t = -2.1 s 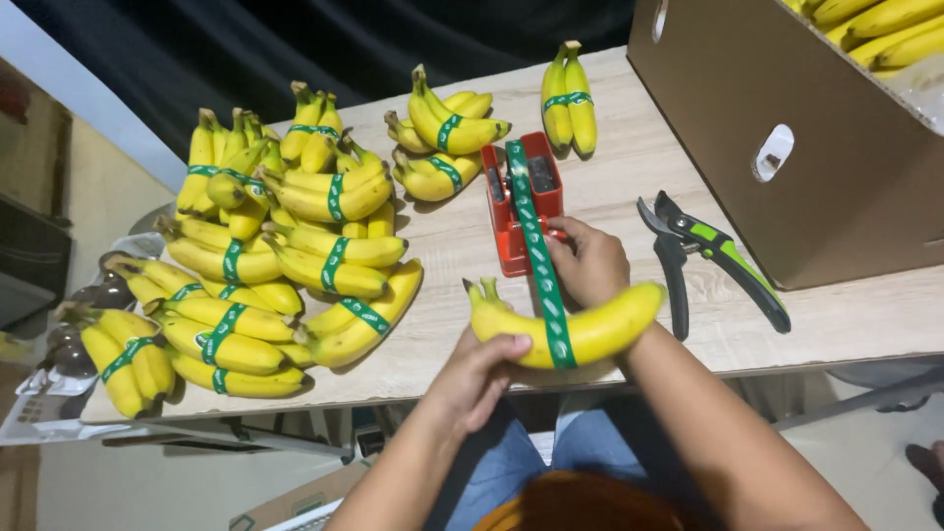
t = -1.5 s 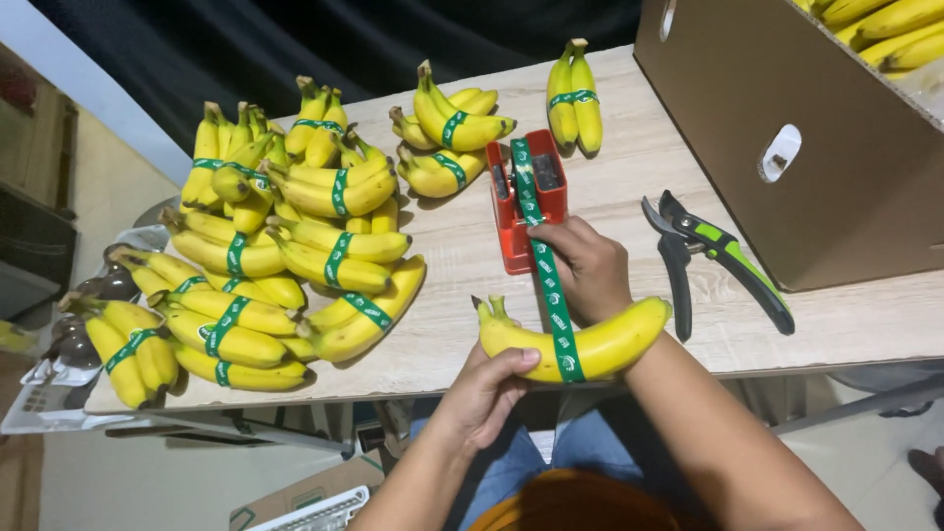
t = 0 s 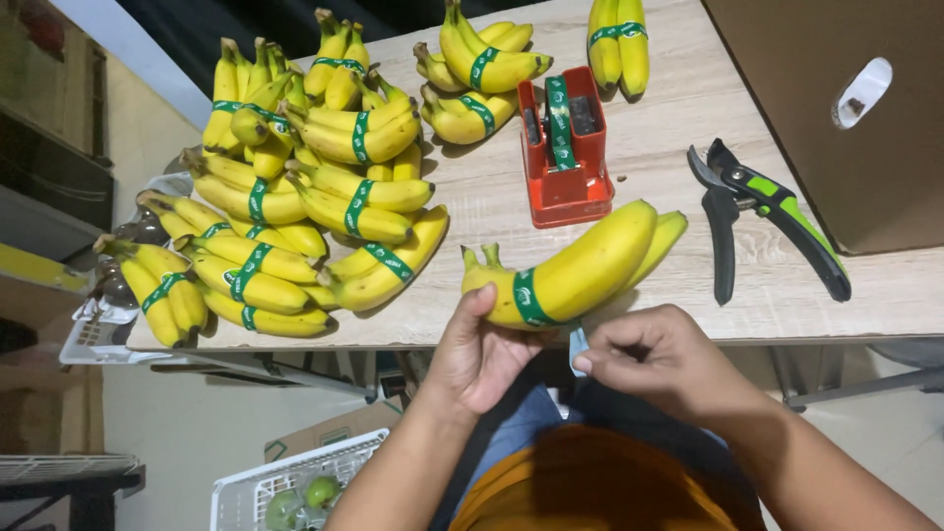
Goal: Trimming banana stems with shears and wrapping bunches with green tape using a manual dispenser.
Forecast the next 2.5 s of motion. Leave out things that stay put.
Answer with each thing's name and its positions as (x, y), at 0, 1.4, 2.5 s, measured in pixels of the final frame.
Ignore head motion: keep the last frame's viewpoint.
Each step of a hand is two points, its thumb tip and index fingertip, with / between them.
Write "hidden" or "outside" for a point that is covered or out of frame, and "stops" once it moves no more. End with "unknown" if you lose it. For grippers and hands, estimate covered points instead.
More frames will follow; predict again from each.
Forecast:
small banana bunch with green tape: (568, 277) (571, 427) (708, 65)
left hand: (495, 281)/(520, 268) (514, 471)/(520, 330) (514, 282)/(501, 257)
right hand: (580, 363)/(595, 390) (586, 388)/(535, 366) (708, 105)/(719, 72)

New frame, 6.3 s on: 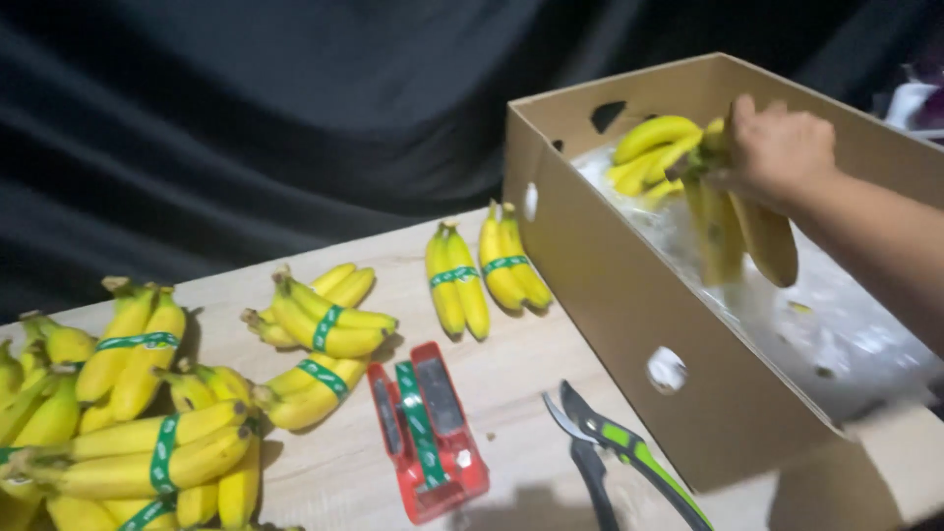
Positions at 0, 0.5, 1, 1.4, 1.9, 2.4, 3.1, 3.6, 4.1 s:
large banana bunch with sticker: (737, 207) (880, 124) (687, 450) outside outside outside outside outside outside
black and green pruning shears: (608, 454) (608, 454) (608, 454) (608, 454) (608, 454) (645, 514) outside outside outside
right hand: (703, 179)/(749, 122) (847, 90)/outside unknown

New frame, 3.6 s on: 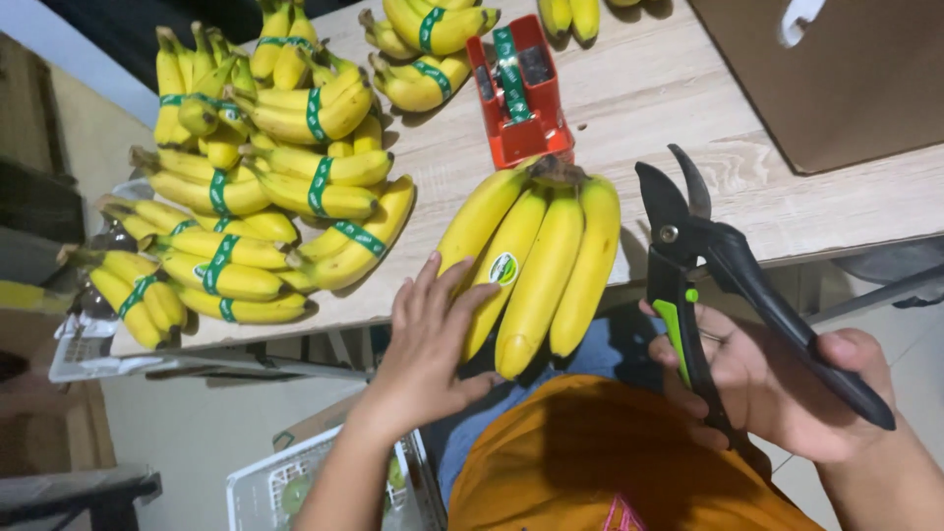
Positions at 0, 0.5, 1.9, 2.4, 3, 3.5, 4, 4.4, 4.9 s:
large banana bunch with sticker: (531, 263) (523, 246) hidden (564, 183) (518, 234) (516, 241) (531, 236) (525, 237) (518, 228)
black and green pruning shears: (715, 283) (703, 288) hidden hidden (669, 219) (625, 214) (608, 214) (652, 199) (693, 191)
left hand: (491, 376)/(493, 289) (470, 307)/(409, 235) unknown
right hand: (824, 343)/(658, 312) (832, 341)/(637, 326) unknown

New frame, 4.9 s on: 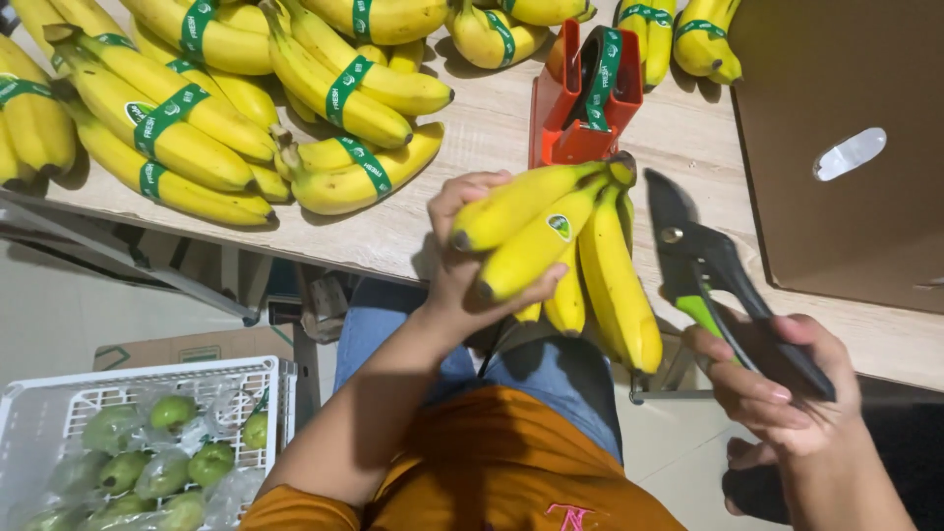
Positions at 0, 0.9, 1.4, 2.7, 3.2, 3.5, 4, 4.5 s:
large banana bunch with sticker: (568, 251) (566, 246) (572, 244) (540, 257) (545, 235) (539, 246) (534, 240) (527, 238)
black and green pruning shears: (708, 277) (737, 242) (737, 242) (737, 242) (737, 242) (737, 242) (775, 333) (744, 418)
left hand: (558, 265)/(490, 196) (572, 297)/(478, 187) (554, 240)/(476, 148) (393, 270)/(393, 234) (521, 319)/(551, 227) (523, 331)/(552, 247) (470, 343)/(530, 255) (459, 343)/(525, 260)
right hand: (779, 325)/(735, 350) (650, 226)/(667, 203) (606, 276)/(619, 200) (616, 294)/(627, 290) (589, 331)/(606, 285) (660, 299)/(729, 239) (887, 413)/(738, 323) (911, 473)/(688, 368)

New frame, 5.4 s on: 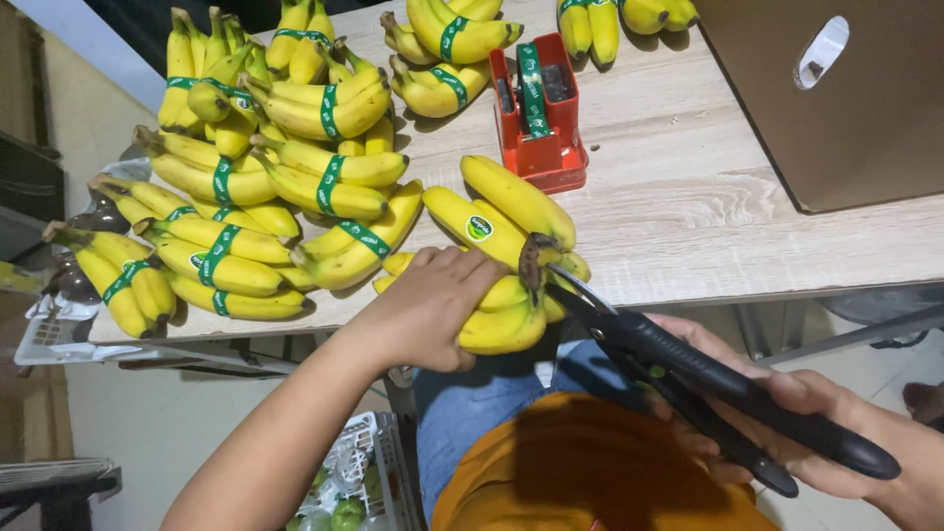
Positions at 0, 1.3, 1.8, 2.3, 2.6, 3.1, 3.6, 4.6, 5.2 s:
large banana bunch with sticker: (494, 254) (494, 254) (500, 255) (502, 253) (495, 256) (503, 258) (518, 251) (536, 257) (518, 253)
pair of bananas: hidden hidden hidden hidden hidden hidden (475, 318) (381, 333) (506, 337)
black and green pruning shears: (686, 369) (682, 360) (694, 374) (692, 364) (721, 363) (693, 189) (710, 190) stops
left hand: (469, 366)/(503, 275) (470, 365)/(503, 276) (474, 356)/(512, 275) (486, 360)/(515, 274) (487, 361)/(510, 282) (504, 374)/(509, 280) (475, 367)/(510, 286) (389, 400)/(369, 339) (447, 255)/(503, 235)
right hand: (760, 374)/(633, 333) (795, 376)/(649, 316) (734, 409)/(648, 324) (703, 406)/(645, 362) (765, 423)/(672, 373) (674, 230)/(724, 165) (561, 343)/(527, 261) (604, 325)/(588, 294) (632, 305)/(660, 263)

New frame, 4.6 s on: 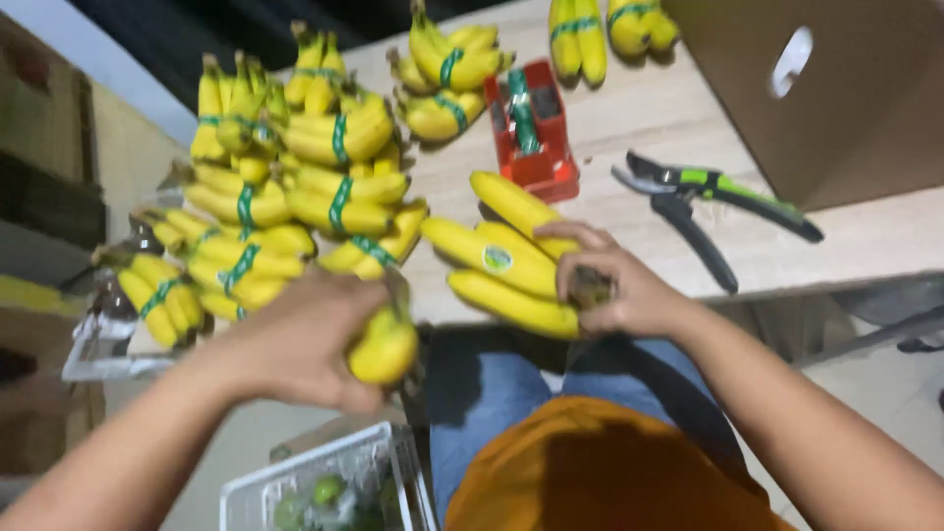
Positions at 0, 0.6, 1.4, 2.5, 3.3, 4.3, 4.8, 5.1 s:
large banana bunch with sticker: (513, 265) (493, 262) (493, 262) (503, 266) (698, 283) (536, 335) (538, 275) (533, 274)
pair of bananas: (376, 339) (490, 340) (504, 370) (428, 376) (464, 238) (435, 302) stops
black and green pruning shears: (696, 201) (696, 201) (696, 201) (696, 201) (696, 201) (690, 192) (715, 223) (751, 300)
left hand: (383, 400)/(366, 345) (432, 266)/(487, 247) (472, 317)/(460, 295) (403, 324)/(462, 299) (440, 200)/(455, 207) (544, 368)/(559, 270) (551, 289)/(555, 202) (553, 288)/(550, 215)
right hand: (589, 329)/(571, 300) (605, 307)/(628, 267) (531, 365)/(508, 323) (534, 322)/(574, 230) (815, 321)/(780, 253) (672, 248)/(685, 194) (731, 260)/(749, 200) (841, 400)/(715, 341)

